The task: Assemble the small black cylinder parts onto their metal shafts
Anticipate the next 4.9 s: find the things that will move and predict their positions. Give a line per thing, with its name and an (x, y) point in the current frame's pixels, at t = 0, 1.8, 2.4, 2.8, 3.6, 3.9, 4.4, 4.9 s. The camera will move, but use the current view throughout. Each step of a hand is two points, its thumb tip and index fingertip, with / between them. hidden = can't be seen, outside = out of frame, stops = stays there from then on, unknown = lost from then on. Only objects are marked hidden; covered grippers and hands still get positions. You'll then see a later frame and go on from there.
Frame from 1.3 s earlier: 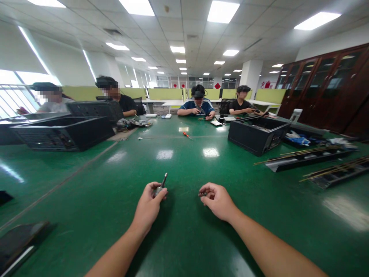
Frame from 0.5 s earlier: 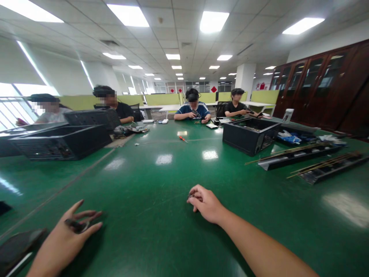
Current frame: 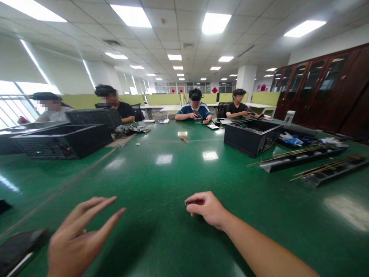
metal shaft with grey cylinder: hidden (82, 234) (115, 217) (132, 209) (184, 208) stops
small black cylinder part: (187, 203) hidden hidden hidden (200, 206) stops
right hand: (185, 211)/(184, 206) (188, 216)/(184, 199) (188, 217)/(184, 200) (188, 216)/(184, 197) (194, 215)/(188, 201) (193, 213)/(188, 203) (192, 212)/(189, 204) (191, 208)/(190, 205)

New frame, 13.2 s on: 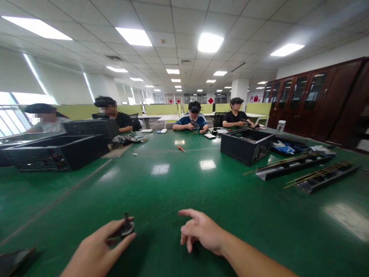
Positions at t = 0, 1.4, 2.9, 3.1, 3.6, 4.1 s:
right hand: (181, 232)/(178, 215) (193, 223)/(190, 218) (194, 220)/(192, 219) (194, 219)/(192, 218) (195, 218)/(193, 217) (196, 216)/(194, 216)

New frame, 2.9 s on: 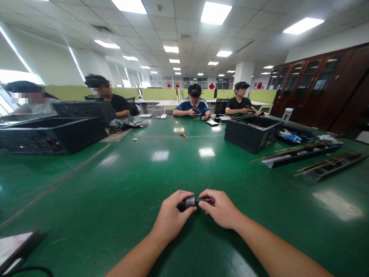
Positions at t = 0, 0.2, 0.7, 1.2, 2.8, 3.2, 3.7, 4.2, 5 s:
metal shaft with grey cylinder: (190, 202) (190, 201) (188, 200) (188, 200) (111, 203) (103, 214) stops
small black cylinder part: (205, 200) (205, 200) (205, 198) (204, 198) (205, 198) (195, 219) hidden hidden hidden
left hand: (193, 207)/(195, 196) (193, 207)/(195, 196) (191, 205)/(193, 195) (191, 205)/(192, 195) (117, 201)/(115, 200) (184, 232)/(190, 212) (101, 194)/(100, 189) (93, 200)/(90, 196) (101, 198)/(97, 192)
right hand: (200, 204)/(198, 203) (200, 203)/(198, 202) (201, 202)/(199, 201) (202, 200)/(200, 200) (205, 203)/(200, 197) (192, 228)/(191, 226) (194, 240)/(187, 220) stops

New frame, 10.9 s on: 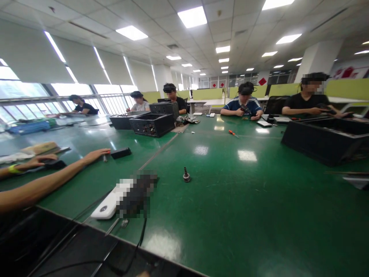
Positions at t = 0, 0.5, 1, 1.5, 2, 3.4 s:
black USB cable: (137, 246) (137, 246) outside (97, 257) hidden (59, 246)

